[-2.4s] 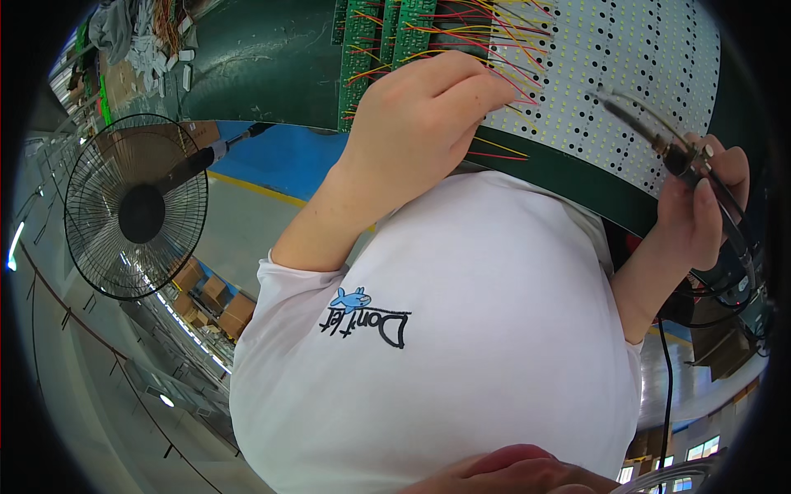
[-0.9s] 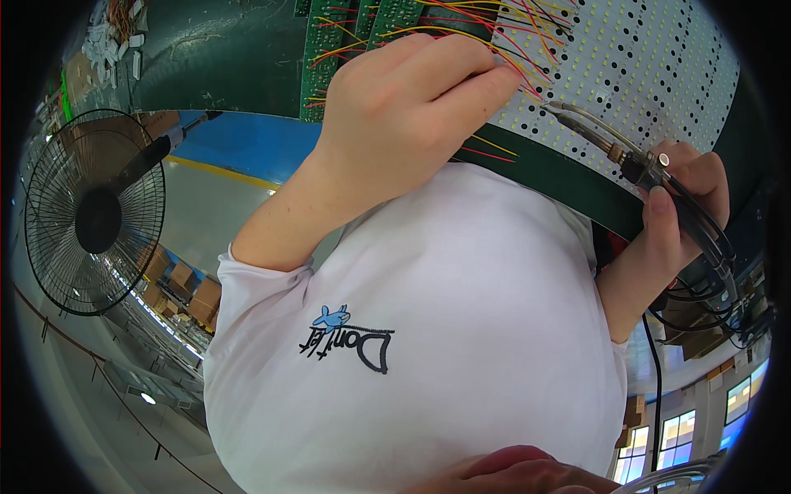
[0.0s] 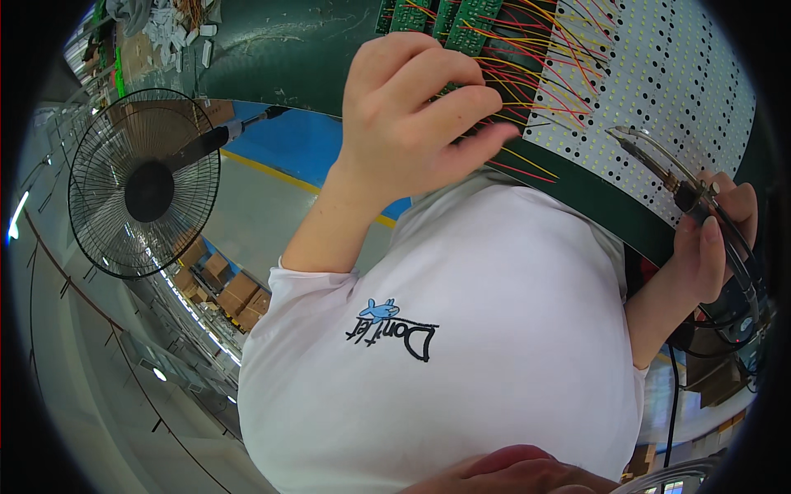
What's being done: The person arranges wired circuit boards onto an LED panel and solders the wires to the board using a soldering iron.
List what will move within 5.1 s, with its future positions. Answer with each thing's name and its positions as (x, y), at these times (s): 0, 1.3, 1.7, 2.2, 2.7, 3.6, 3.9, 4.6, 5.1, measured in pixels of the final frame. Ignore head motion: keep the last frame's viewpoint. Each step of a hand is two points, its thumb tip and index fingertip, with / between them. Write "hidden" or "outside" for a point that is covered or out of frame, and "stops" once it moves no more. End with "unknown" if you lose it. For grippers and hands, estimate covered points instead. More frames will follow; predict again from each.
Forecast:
soldering iron: (695, 201) (683, 202) (676, 206) (673, 207) (669, 205) (663, 200) (666, 202) (677, 201) (669, 201)
left hand: (491, 124)/(488, 102) (507, 119)/(520, 118) (502, 113)/(520, 112) (511, 114)/(531, 114) (515, 112)/(529, 110) (508, 111)/(524, 111) (508, 111)/(524, 110) (538, 128)/(562, 120) (566, 129)/(581, 128)
right hand: (710, 226)/(716, 216) (696, 221)/(709, 217) (688, 229)/(705, 217) (683, 231)/(702, 227) (678, 228)/(701, 224) (673, 221)/(696, 219) (676, 223)/(697, 218) (689, 224)/(704, 220) (679, 219)/(699, 222)

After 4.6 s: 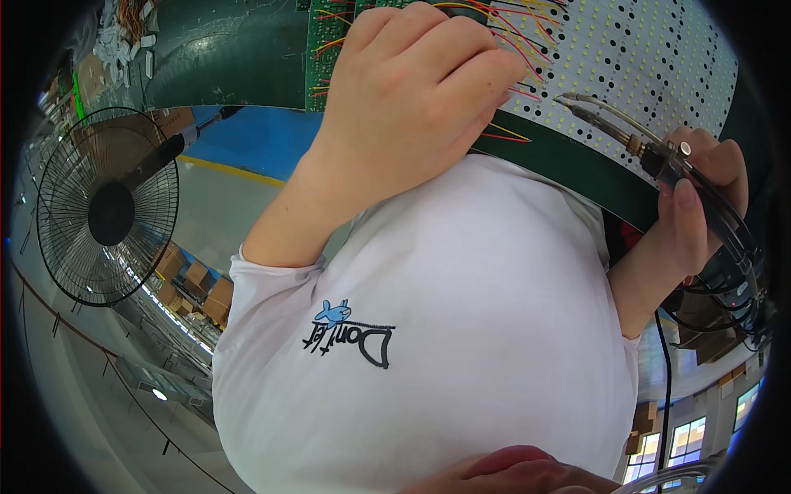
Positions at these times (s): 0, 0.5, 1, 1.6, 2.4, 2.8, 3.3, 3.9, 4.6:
soldering iron: (662, 162) (653, 162) (652, 160) (672, 160) (678, 163) (669, 165) (657, 160) (669, 166) (671, 167)
left hand: (494, 90)/(520, 78) (526, 88)/(543, 84) (522, 84)/(540, 80) (498, 112)/(518, 96) (473, 111)/(477, 106) (482, 98)/(480, 91) (485, 93)/(484, 86) (490, 98)/(492, 87) (479, 114)/(487, 115)
right hand: (678, 187)/(694, 182) (667, 182)/(688, 185) (666, 182)/(690, 182) (695, 188)/(703, 176) (701, 193)/(706, 176) (686, 188)/(700, 182) (670, 185)/(689, 178) (683, 182)/(695, 176) (693, 195)/(704, 181)

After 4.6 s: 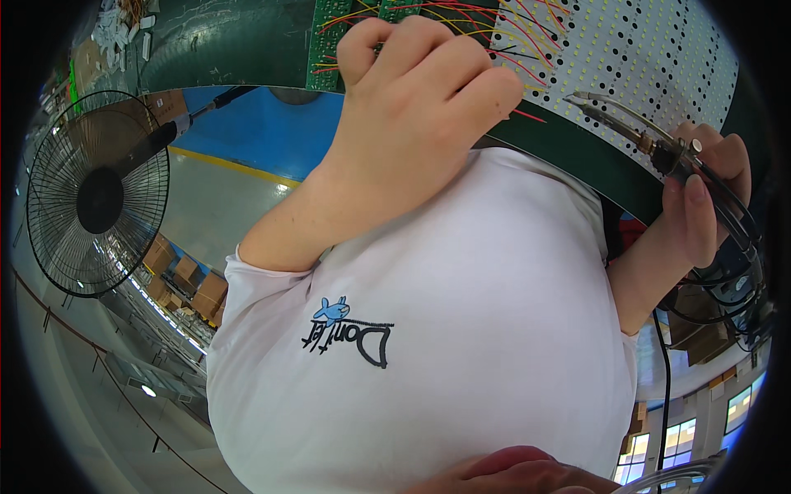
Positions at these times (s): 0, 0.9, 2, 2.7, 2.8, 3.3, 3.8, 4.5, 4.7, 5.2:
soldering iron: (672, 158) (651, 154) (683, 139) (704, 87) (707, 91) (683, 46) (686, 58) (672, 51) (680, 72) (711, 97)
green circuit board strip with red and yellow wires: hidden hidden outside outside (411, 11) outside outside stops
left hand: (481, 100)/(491, 99) (499, 85)/(508, 86) (484, 106)/(488, 96) outside outside outside unknown
right hand: (694, 185)/(704, 173) (663, 176)/(682, 172) (707, 153)/(707, 153) (710, 89)/(714, 96) (697, 78)/(713, 86) (682, 55)/(692, 59) (679, 52)/(689, 63) (663, 44)/(672, 51) (678, 67)/(688, 75) (721, 110)/(723, 118)

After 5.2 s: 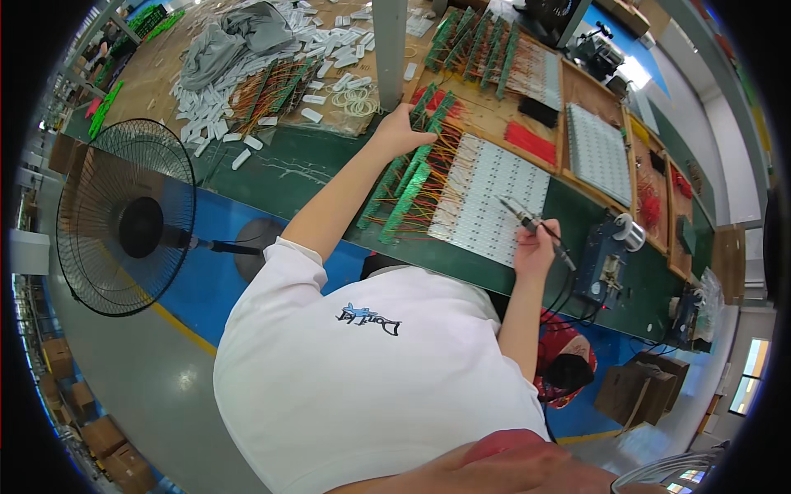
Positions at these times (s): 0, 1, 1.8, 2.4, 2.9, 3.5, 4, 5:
soldering iron: (534, 226) (520, 193) (524, 191) (523, 202) (520, 199) (505, 201) (503, 194) (584, 216)
left hand: (434, 137)/(414, 111) (517, 228)/(518, 226) (486, 325)/(487, 326) (413, 279)/(414, 286) (382, 209)/(381, 220) (375, 162)/(372, 175) (385, 134)/(377, 146) (259, 147)/(248, 151)
right hand: (540, 228)/(542, 231) (532, 199)/(529, 197) (493, 226)/(530, 186) (504, 228)/(527, 196) (512, 225)/(521, 195) (475, 279)/(512, 196) (497, 216)/(508, 193) (594, 222)/(567, 217)

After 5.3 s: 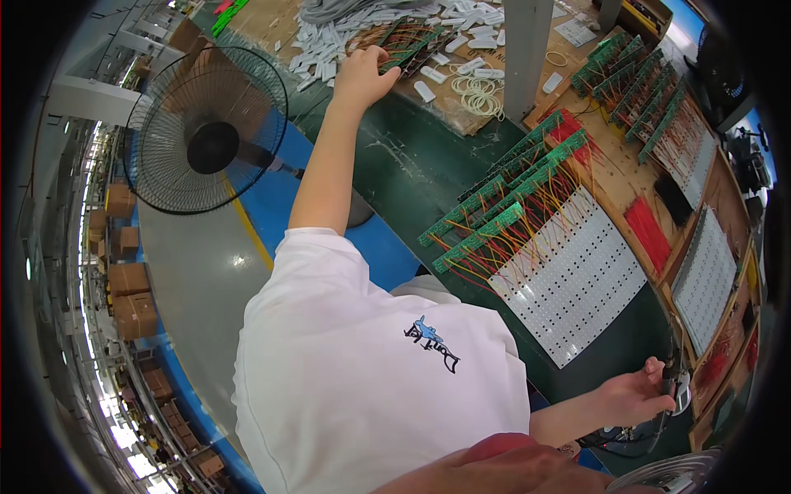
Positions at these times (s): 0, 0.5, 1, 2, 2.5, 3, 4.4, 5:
soldering iron: (670, 380) (651, 353) (637, 342) stops
long green circuit board strip with wires: hidden hidden hidden (408, 38) (438, 55) (387, 31) (433, 134) (418, 141)
short green circuit board strips with wires: hidden hidden hidden (408, 37) (439, 55) (388, 31) (449, 148) (399, 136)
left hand: (396, 70)/(382, 59) (421, 73)/(402, 46) (413, 52)/(401, 42) (412, 54)/(405, 45) (434, 74)/(420, 58) (395, 38)/(392, 34) (409, 121)/(424, 106) (405, 131)/(374, 123)
right hand: (672, 412)/(667, 378) (660, 364)/(651, 349) (651, 352)/(642, 344) (649, 351)/(642, 343) (649, 350)/(644, 344) (644, 350)/(640, 344) (647, 351)/(644, 345) (648, 357)/(646, 349)

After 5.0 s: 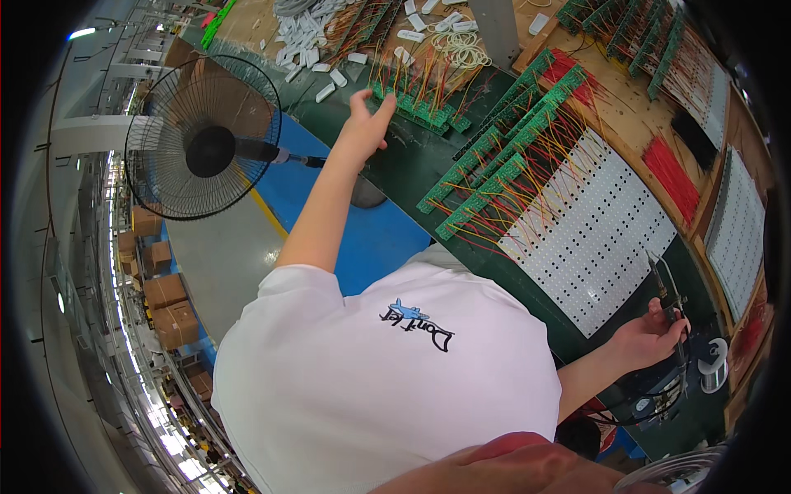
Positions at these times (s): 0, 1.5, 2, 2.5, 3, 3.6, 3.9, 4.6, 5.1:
soldering iron: (674, 314) (668, 310) (667, 313) (661, 314) (687, 362) (701, 272) stops
long green circuit board strip with wires: (410, 106) (387, 122) (390, 96) (360, 87) (570, 148) (530, 144) (545, 135) (544, 147) (538, 147)
left hand: (393, 97)/(365, 96) (409, 112)/(382, 89) (400, 98)/(382, 63) (370, 55)/(362, 53) (601, 118)/(607, 97) (572, 113)/(575, 94) (579, 116)/(575, 103) (602, 112)/(606, 96) (614, 124)/(615, 116)
right hand: (682, 326)/(680, 317) (680, 321)/(676, 312) (679, 324)/(677, 318) (677, 324)/(676, 314) (702, 381)/(704, 366) (718, 285)/(715, 272) (710, 284)/(710, 275) stops

